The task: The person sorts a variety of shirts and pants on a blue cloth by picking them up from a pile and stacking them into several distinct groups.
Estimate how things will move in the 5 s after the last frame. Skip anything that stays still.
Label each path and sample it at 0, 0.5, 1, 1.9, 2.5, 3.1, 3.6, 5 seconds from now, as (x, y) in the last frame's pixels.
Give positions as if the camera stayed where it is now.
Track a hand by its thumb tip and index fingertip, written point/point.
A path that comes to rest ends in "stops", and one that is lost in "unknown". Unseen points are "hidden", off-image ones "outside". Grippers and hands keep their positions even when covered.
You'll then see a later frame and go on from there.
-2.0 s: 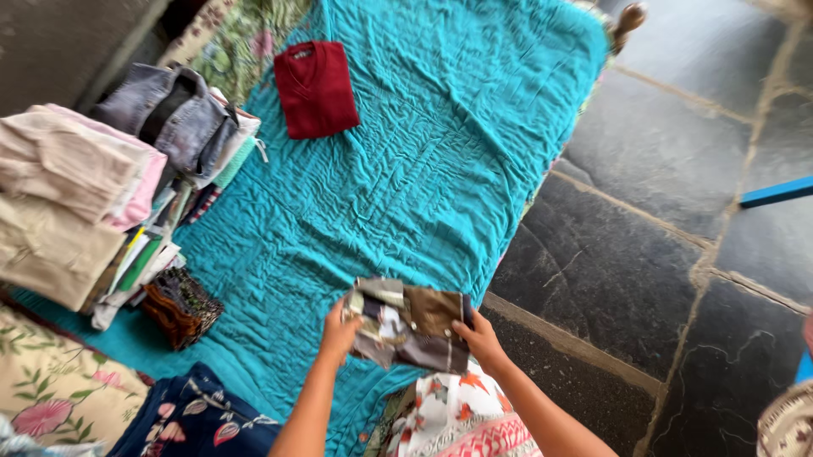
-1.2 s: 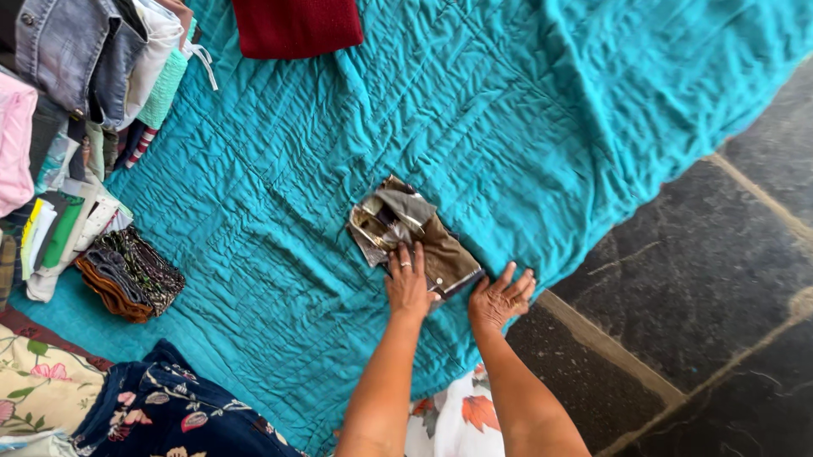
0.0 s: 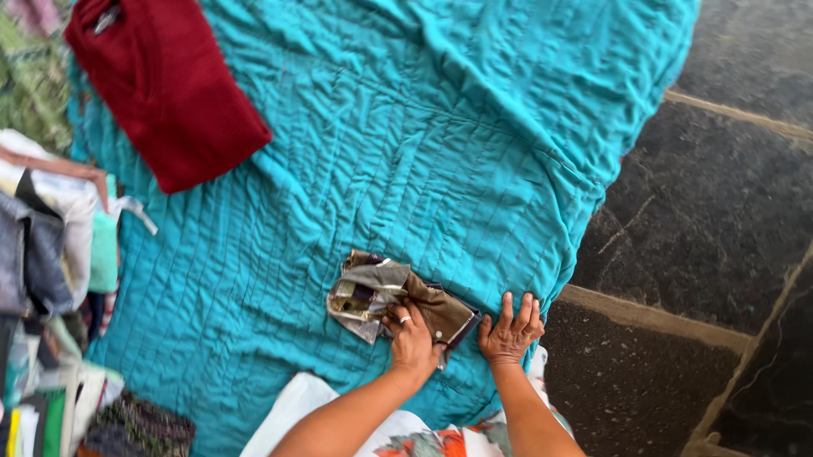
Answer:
brown patterned shirt: (400, 305) (397, 286) (508, 326) stops
pale peach shirt: (87, 125) (87, 125) (87, 125) (192, 123) (191, 92) (237, 294) (313, 242) (466, 235)
left hand: (442, 347)/(404, 301) (441, 329)/(403, 273) (280, 377)/(297, 353) (295, 157)/(286, 140) (201, 67)/(192, 60) (304, 251)/(309, 238) (280, 314)/(285, 294) (260, 235)/(246, 206)
right hand: (487, 314)/(509, 293) (489, 267)/(504, 240) (482, 311)/(500, 283) (472, 394)/(485, 369) (483, 399)/(494, 381) (343, 307)/(344, 269) (358, 246)/(365, 227) (451, 288)/(467, 254)

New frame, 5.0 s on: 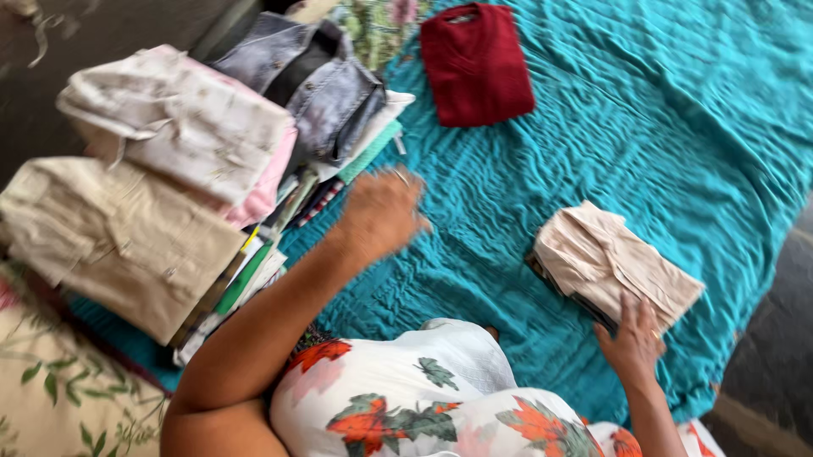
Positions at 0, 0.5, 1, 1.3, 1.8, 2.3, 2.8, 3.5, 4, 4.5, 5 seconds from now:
white printed shirt: (178, 121) (170, 105) (373, 107) (605, 265) (600, 208) (596, 248) (628, 263) stops
cream shirt with brown plaid shirt: (121, 241) (121, 241) (121, 241) (121, 241) (121, 241) (121, 241) (121, 241) (121, 241) (121, 241) (135, 226) (142, 222)
left hand: (425, 229)/(411, 190) (248, 155)/(244, 149) (386, 139)/(379, 128) (529, 292)/(528, 292) (533, 314)/(542, 295) (502, 348)/(522, 329) (488, 345)/(510, 321) (416, 216)/(410, 177) (236, 289)/(187, 251) (192, 267)/(182, 255) (238, 289)/(219, 269)
right hand: (595, 326)/(626, 290) (592, 320)/(614, 290) (561, 300)/(533, 260) (558, 272)/(537, 262) (625, 262)/(625, 242) (637, 281)/(637, 274) (666, 306)/(709, 302) (617, 287)/(643, 258) (603, 299)/(629, 266) (610, 325)/(626, 295) (620, 330)/(636, 304)

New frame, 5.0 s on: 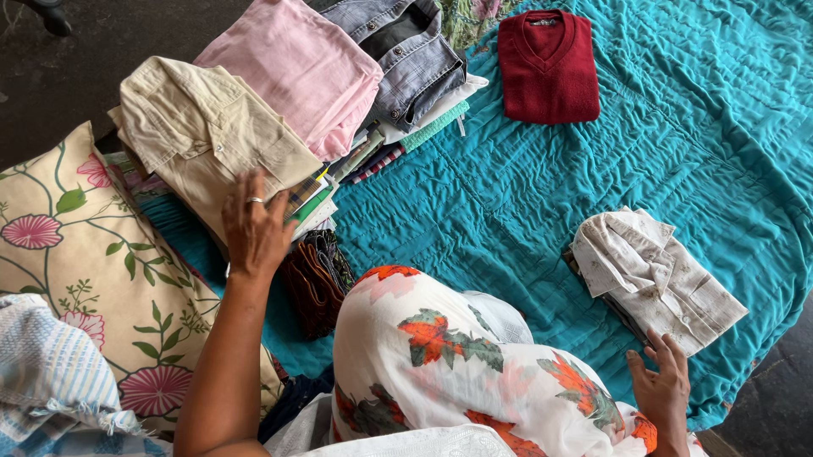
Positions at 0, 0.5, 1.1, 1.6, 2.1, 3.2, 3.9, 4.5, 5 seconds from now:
cream shirt with brown plaid shirt: (216, 140) (193, 64) (498, 170) (608, 273) (588, 283) (643, 288) (691, 279) (663, 293) (672, 285)
left hand: (292, 220)/(281, 197) (188, 96)/(186, 99) (522, 114)/(521, 104) (631, 275)/(627, 261) (584, 267)/(598, 247) (599, 314)/(651, 252) (588, 242)/(650, 187) (564, 268)/(604, 242) (496, 257)/(515, 228)
right hand: (631, 351)/(652, 331) (631, 358)/(649, 338) (612, 351)/(622, 316) (602, 299)/(612, 271) (609, 308)/(622, 284) (603, 303)/(642, 275) (727, 339)/(751, 321) (693, 344)/(736, 348) (616, 303)/(654, 284)

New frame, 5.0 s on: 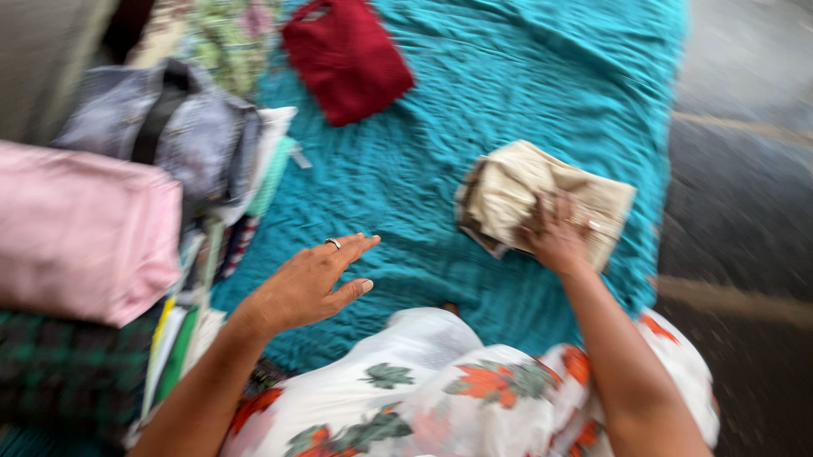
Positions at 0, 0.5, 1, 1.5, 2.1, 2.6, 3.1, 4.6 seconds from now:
green plaid shirt with navy striped shirt: (70, 362) (70, 362) (70, 362) outside outside outside (474, 261) (483, 181)
left hand: (365, 286)/(371, 243) (167, 347)/(92, 336) (120, 351)/(88, 343) (166, 337)/(142, 322) outside outside (462, 267)/(460, 239) (385, 228)/(382, 137)
right hand: (520, 229)/(539, 193) (526, 222)/(550, 181) (541, 238)/(557, 203) (543, 239)/(556, 211) (550, 243)/(557, 219) (533, 262)/(527, 229) (481, 251)/(469, 212) (499, 201)/(498, 154)

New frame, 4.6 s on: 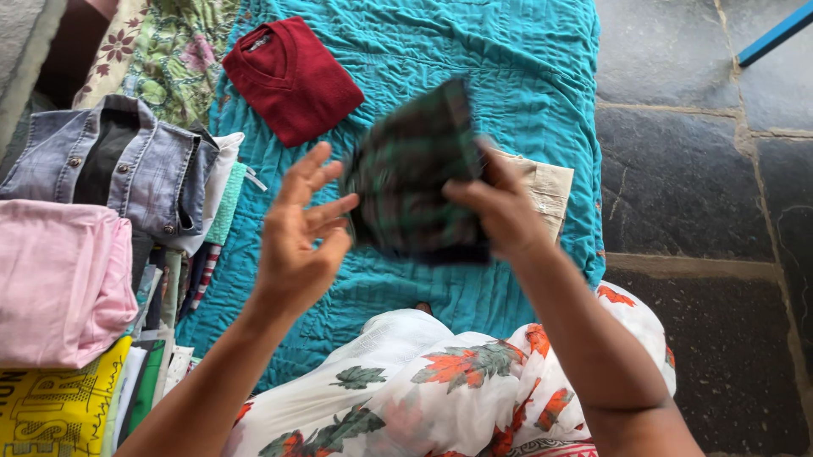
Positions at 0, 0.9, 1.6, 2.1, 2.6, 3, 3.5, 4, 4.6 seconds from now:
green plaid shirt with navy striped shirt: (417, 175) (492, 193) (483, 195) stops
yellow printed T-shirt: (61, 406) (61, 406) (61, 406) (61, 406) (61, 406) (61, 406) outside outside outside
left hand: (339, 235)/(323, 148) (364, 254)/(382, 195) (376, 271)/(393, 218) (356, 285)/(363, 226) (213, 325)/(187, 298) (118, 399)/(61, 399) (90, 405)/(69, 393) (73, 421)/(46, 404) outside
right hand: (448, 195)/(441, 150) (547, 204)/(553, 186) (448, 207)/(457, 170) (455, 221)/(466, 178) (467, 299)/(454, 261) (473, 294)/(462, 263) (475, 293)/(467, 267) (473, 293)/(464, 269) (453, 297)/(444, 272)

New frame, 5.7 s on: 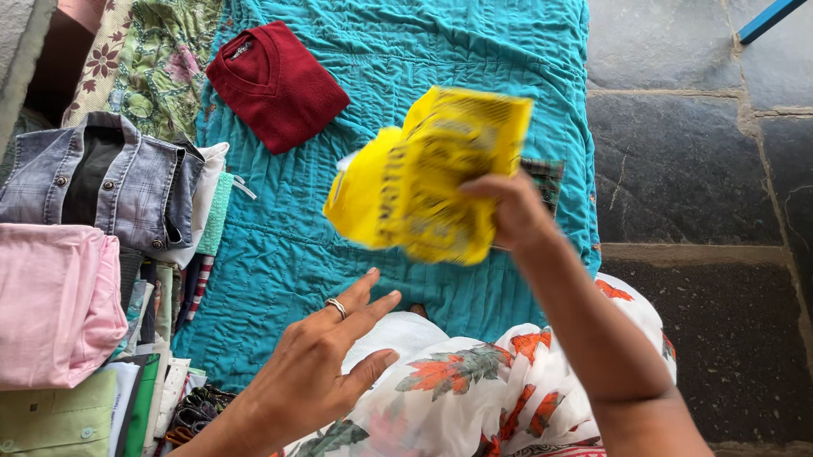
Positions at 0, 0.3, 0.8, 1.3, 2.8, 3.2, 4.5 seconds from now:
yellow printed T-shirt: (429, 175) (466, 188) (475, 191) stops
light green shirt: (53, 419) (53, 419) (53, 419) (53, 419) (53, 419) outside hidden
left hand: (394, 357)/(391, 294) (399, 363)/(402, 298) (397, 369)/(400, 300) (393, 384)/(407, 305) (161, 379)/(115, 378) (127, 430)/(77, 431) unknown
right hand: (470, 190)/(449, 156) (510, 188)/(501, 175) (531, 195)/(539, 165) (501, 182)/(517, 148) (455, 302)/(436, 273) (455, 299)/(436, 271) (481, 240)/(484, 211)

